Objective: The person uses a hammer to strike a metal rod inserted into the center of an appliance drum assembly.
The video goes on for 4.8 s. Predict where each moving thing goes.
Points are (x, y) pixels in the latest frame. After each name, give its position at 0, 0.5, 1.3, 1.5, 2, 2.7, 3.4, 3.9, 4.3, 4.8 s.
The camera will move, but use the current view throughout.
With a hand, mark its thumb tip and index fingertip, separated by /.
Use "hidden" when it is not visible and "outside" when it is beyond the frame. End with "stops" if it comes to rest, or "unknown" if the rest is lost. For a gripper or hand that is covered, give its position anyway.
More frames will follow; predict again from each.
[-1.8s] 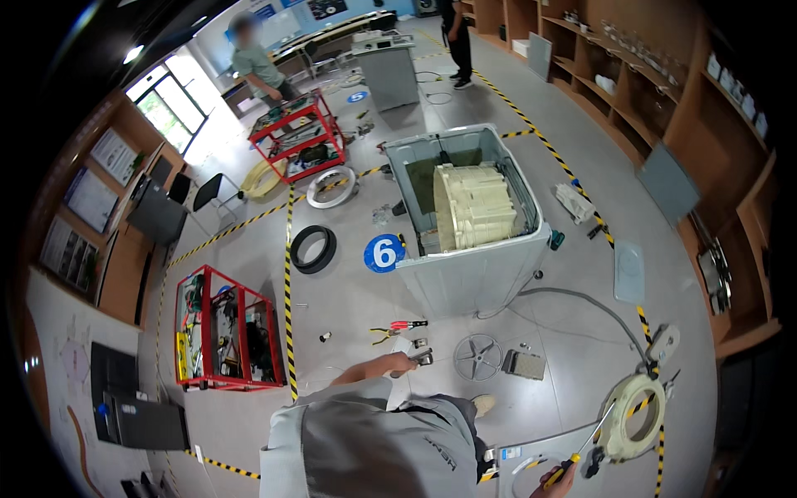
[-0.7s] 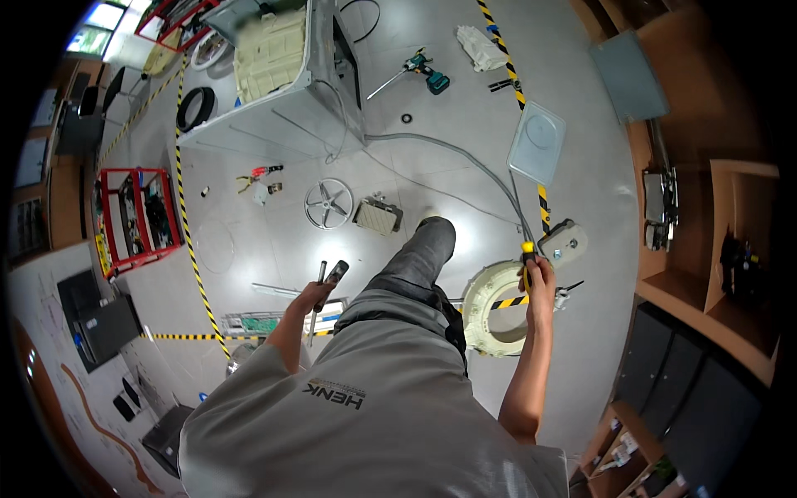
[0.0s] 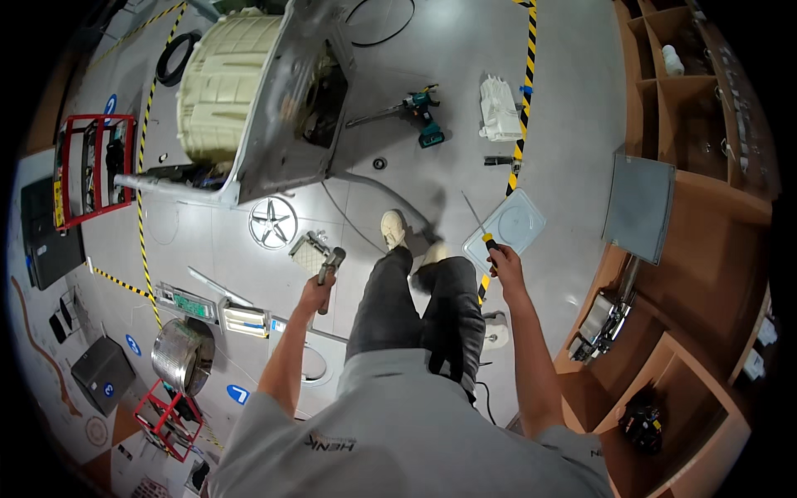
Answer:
wooden-handled hammer: (330, 266) (405, 143) (427, 121) (426, 112) (422, 97) (389, 89) (427, 92) (449, 117) (442, 121) (459, 120)
long metal rod: (318, 294) (392, 161) (393, 128) (394, 120) (391, 110) (374, 105) stops
yellow and black screwdriver: (487, 237) (475, 140) (455, 115) stops
left hand: (333, 278)/(329, 285) (409, 156)/(403, 148) (419, 135)/(415, 121) (419, 127)/(414, 115) (410, 116)/(405, 103) (389, 104)/(382, 92) (386, 92)/(371, 102) (379, 96)/(369, 105) stops
right hand: (492, 250)/(491, 247) (483, 149)/(481, 153) (427, 137)/(419, 131) (420, 152)/(408, 144) (400, 139)/(392, 136) (378, 123)/(370, 119) (417, 105)/(414, 102) (431, 125)/(435, 124) (426, 130)/(429, 128) (435, 127)/(437, 129)

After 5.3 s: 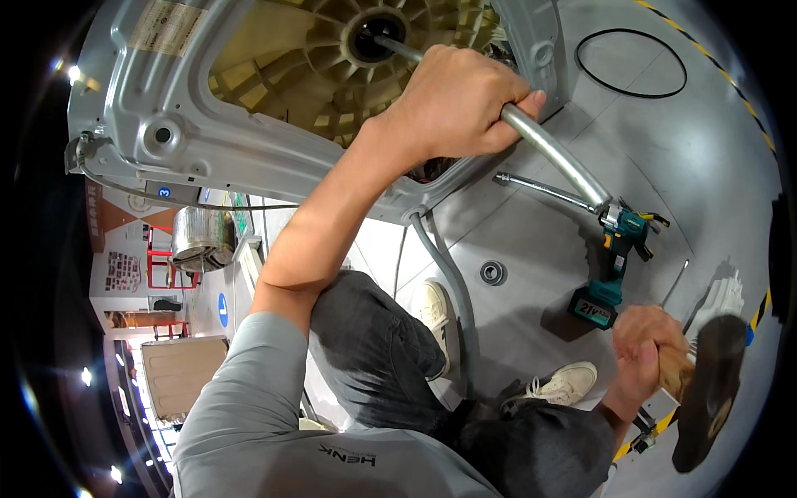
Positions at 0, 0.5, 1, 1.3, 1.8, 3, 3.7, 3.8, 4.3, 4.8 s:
wooden-handled hammer: (686, 378) (654, 355) (637, 319) (660, 313) (713, 268) (603, 344) (578, 316) (578, 315) (575, 314) (575, 333)
long metal rod: (498, 106) (507, 114) (513, 124) (502, 131) (488, 151) (504, 134) (497, 133) (496, 135) (496, 134) (490, 132)
left hand: (535, 102)/(495, 107) (546, 108)/(506, 113) (544, 123)/(506, 127) (534, 140)/(501, 139) (523, 163)/(490, 157) (531, 156)/(512, 143) (514, 155)/(501, 145) (516, 156)/(498, 145) (525, 155)/(489, 144) (517, 140)/(484, 136)
right hand: (642, 340)/(639, 350) (589, 326)/(598, 313) (612, 325)/(610, 291) (638, 333)/(630, 305) (714, 287)/(680, 282) (602, 349)/(569, 336) (554, 315)/(531, 311) (556, 316)/(533, 310) (551, 314)/(536, 302) (540, 331)/(524, 327)

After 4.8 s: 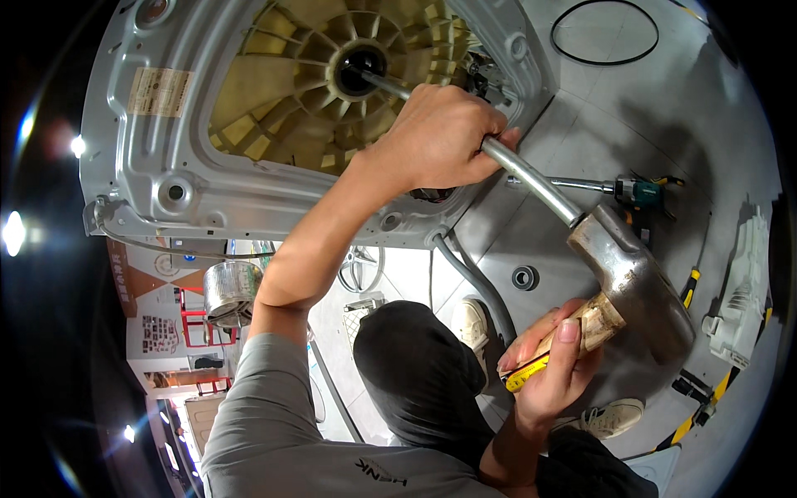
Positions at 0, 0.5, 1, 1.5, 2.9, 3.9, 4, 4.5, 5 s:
wooden-handled hammer: (606, 312) (608, 316) (649, 323) (643, 295) (649, 299) (646, 298) (647, 300) (644, 309) (635, 328)
long metal rod: (476, 136) (474, 132) (491, 134) (499, 107) (527, 64) (480, 138) (473, 145) (477, 132) (489, 130)
left hand: (503, 136)/(472, 142) (508, 119)/(470, 134) (527, 135)/(496, 143) (525, 101)/(502, 111) (558, 85)/(541, 80) (511, 113)/(484, 131) (506, 118)/(478, 136) (508, 103)/(475, 125) (516, 101)/(484, 121)
right hand: (570, 319)/(554, 320) (571, 325)/(555, 315) (636, 334)/(608, 308) (633, 308)/(602, 291) (637, 310)/(612, 290) (634, 307)/(611, 289) (633, 310)/(612, 293) (632, 321)/(606, 297) (617, 351)/(589, 318)

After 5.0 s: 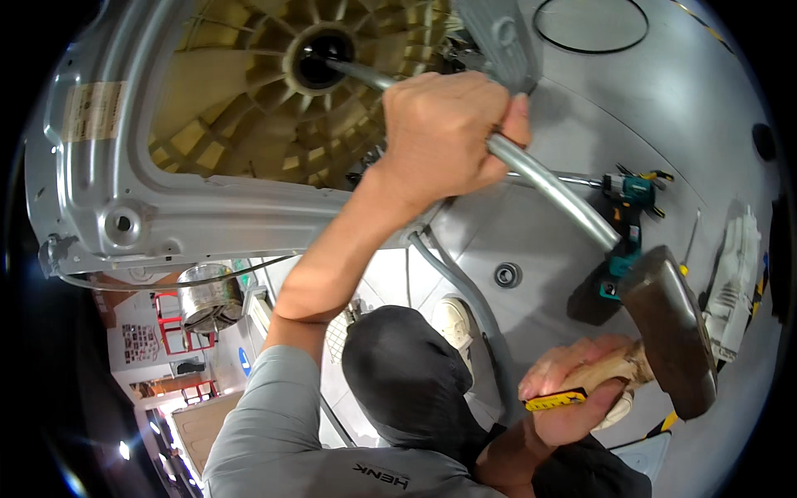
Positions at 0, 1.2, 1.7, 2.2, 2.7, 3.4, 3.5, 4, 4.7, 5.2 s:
wooden-handled hammer: (639, 360) (612, 391) (673, 412) (649, 386) (682, 436) (677, 433) (658, 426) (675, 429) (656, 371) (644, 353)
long metal rod: (482, 133) (452, 128) (459, 138) (471, 142) (463, 134) (472, 131) (474, 135) (465, 130) (477, 156) (463, 152)
left hand: (516, 99)/(477, 122) (490, 86)/(448, 116) (498, 97)/(456, 125) (509, 104)/(464, 128) (504, 100)/(462, 124) (505, 102)/(467, 125) (510, 107)/(470, 129) (502, 99)/(462, 122) (510, 129)/(473, 146) (491, 123)/(456, 136)
right hand: (621, 387)/(590, 345) (577, 410)/(566, 368) (656, 428)/(631, 387) (627, 402)/(603, 366) (666, 450)/(653, 410) (654, 442)/(634, 403) (630, 428)/(605, 398) (658, 441)/(633, 407) (647, 383)/(607, 354) (628, 365)/(596, 343)

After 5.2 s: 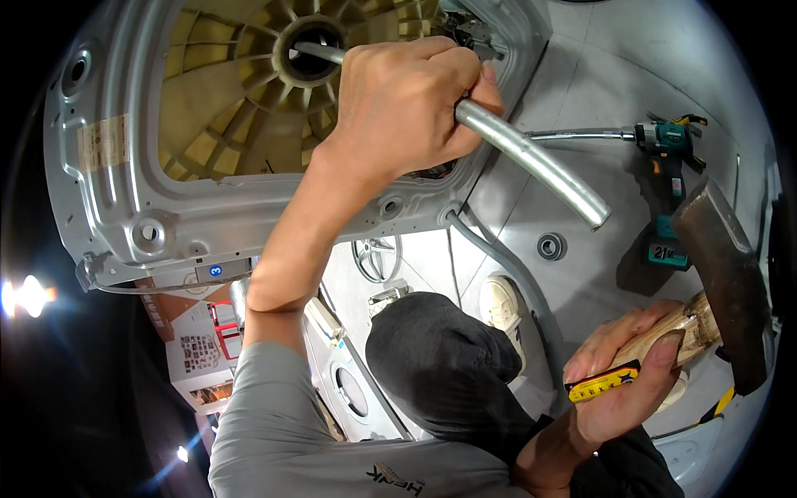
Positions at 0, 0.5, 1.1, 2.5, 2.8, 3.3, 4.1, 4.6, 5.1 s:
wooden-handled hammer: (697, 324) (654, 320) (693, 375) (649, 354) (676, 362) (677, 357) (660, 368) (639, 415) (683, 411)
long metal rod: (453, 105) (454, 99) (445, 90) (424, 87) (438, 107) (444, 123) (456, 111) (454, 101) (442, 104)
left hand: (477, 68)/(441, 89) (483, 68)/(447, 87) (470, 64)/(435, 82) (457, 63)/(419, 82) (467, 83)/(430, 102) (470, 98)/(428, 113) (478, 101)/(438, 109) (482, 91)/(447, 98) (473, 96)/(439, 108)
right hand: (678, 340)/(641, 313) (638, 338)/(603, 325) (674, 395)/(640, 354) (618, 364)/(587, 333) (658, 376)/(622, 334) (660, 370)/(625, 331) (635, 381)/(609, 344) (609, 414)/(592, 369) (667, 418)/(640, 366)

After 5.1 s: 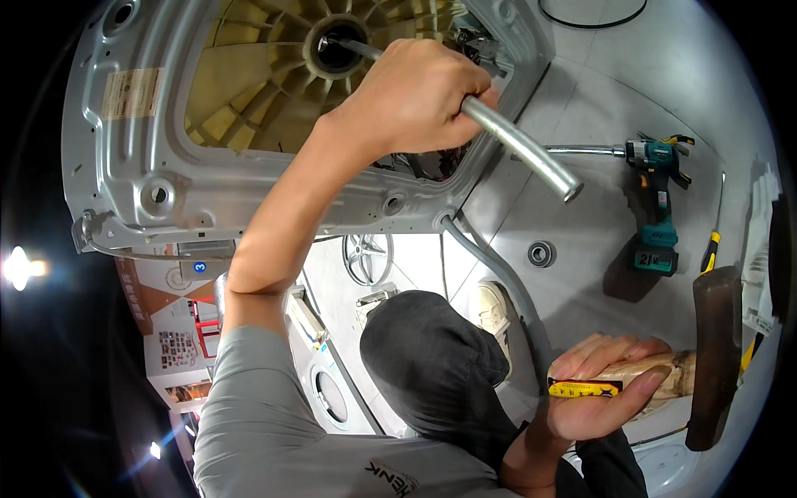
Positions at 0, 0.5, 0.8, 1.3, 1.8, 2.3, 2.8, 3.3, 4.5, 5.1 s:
wooden-handled hammer: (680, 373) (661, 356) (609, 311) (619, 292) (662, 343) (662, 335) (627, 303) (664, 323) (722, 312) (699, 306)
long metal rod: (462, 101) (480, 105) (483, 100) (481, 91) (476, 104) (479, 97) (484, 95) (470, 100) (468, 103) (477, 105)
left hand: (489, 97)/(458, 104) (493, 102)/(466, 104) (498, 96)/(471, 98) (491, 81)/(461, 85) (494, 99)/(459, 99) (495, 95)/(461, 95) (494, 99)/(462, 96) (489, 96)/(459, 100) (482, 95)/(459, 100) (484, 102)/(469, 102)
right hand: (667, 380)/(635, 338) (648, 361)/(613, 325) (596, 339)/(572, 313) (611, 323)/(575, 294) (647, 347)/(609, 322) (649, 342)/(609, 317) (619, 324)/(592, 303) (651, 326)/(614, 308) (713, 322)/(678, 294) (686, 312)/(653, 299)

